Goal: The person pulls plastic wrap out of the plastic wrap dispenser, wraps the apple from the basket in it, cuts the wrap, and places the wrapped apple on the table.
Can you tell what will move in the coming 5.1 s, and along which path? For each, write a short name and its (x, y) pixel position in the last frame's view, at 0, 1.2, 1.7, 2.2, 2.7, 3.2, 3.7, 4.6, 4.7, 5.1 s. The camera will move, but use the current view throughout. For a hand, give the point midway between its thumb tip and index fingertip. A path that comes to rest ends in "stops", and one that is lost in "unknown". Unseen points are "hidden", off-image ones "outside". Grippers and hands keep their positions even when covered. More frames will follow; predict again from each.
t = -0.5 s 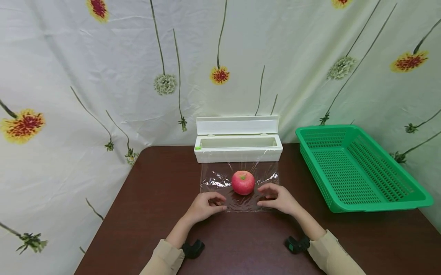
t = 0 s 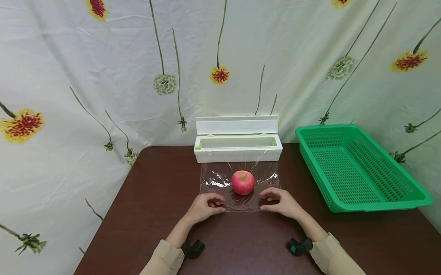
clear plastic wrap sheet: (240, 185) (240, 185) (240, 183) (239, 182) (239, 178) (240, 176) (239, 174) stops
left hand: (217, 205) (217, 209) (217, 207) (217, 205) (218, 196) (219, 187) (221, 181) (224, 183) (224, 183) (225, 178)
right hand: (252, 201) (253, 205) (254, 205) (255, 203) (255, 195) (254, 186) (250, 181) (248, 180) stops

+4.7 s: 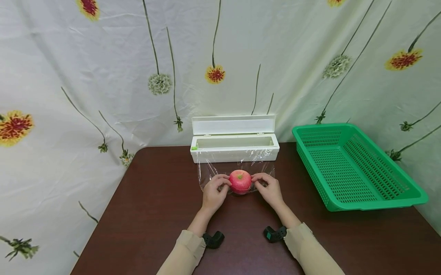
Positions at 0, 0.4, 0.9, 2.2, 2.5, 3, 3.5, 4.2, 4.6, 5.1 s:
left hand: (221, 184) (222, 178) (222, 176) (222, 173) (223, 170) (222, 168) (221, 168) (222, 168) (222, 168) (218, 167)
right hand: (245, 180) (243, 177) (240, 177) (240, 173) (240, 171) (239, 169) (240, 170) (235, 177) stops

